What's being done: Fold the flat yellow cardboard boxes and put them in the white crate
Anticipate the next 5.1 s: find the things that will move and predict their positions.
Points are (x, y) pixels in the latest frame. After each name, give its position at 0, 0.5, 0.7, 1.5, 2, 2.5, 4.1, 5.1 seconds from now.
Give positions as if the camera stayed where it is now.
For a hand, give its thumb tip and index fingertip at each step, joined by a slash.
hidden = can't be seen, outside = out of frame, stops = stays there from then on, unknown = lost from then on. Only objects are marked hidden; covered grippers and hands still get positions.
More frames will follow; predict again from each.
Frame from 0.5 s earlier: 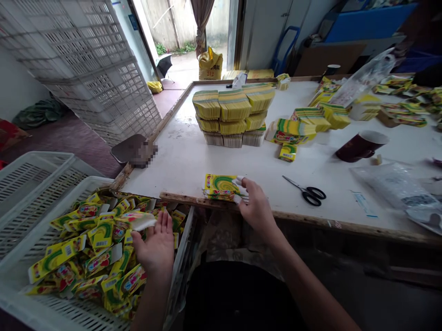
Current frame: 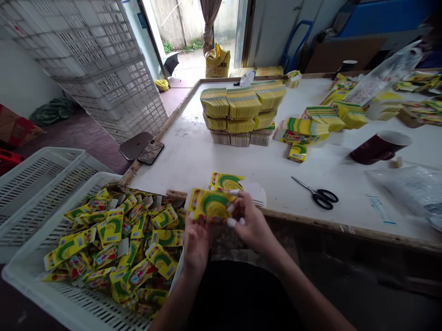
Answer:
yellow cardboard box: (211, 205) (209, 222) (207, 223) (222, 238) (221, 234) (215, 232) (159, 215) (159, 215)
yellow cardboard box: (229, 183) (229, 183) (229, 183) (229, 183) (229, 183) (229, 183) (214, 220) (218, 231)
right hand: (227, 220)/(229, 195) (214, 233)/(212, 222) (225, 228)/(215, 225) (230, 222)/(210, 219) (217, 236)/(211, 211) (225, 240)/(213, 230) (214, 233)/(212, 218) (221, 227)/(210, 218)

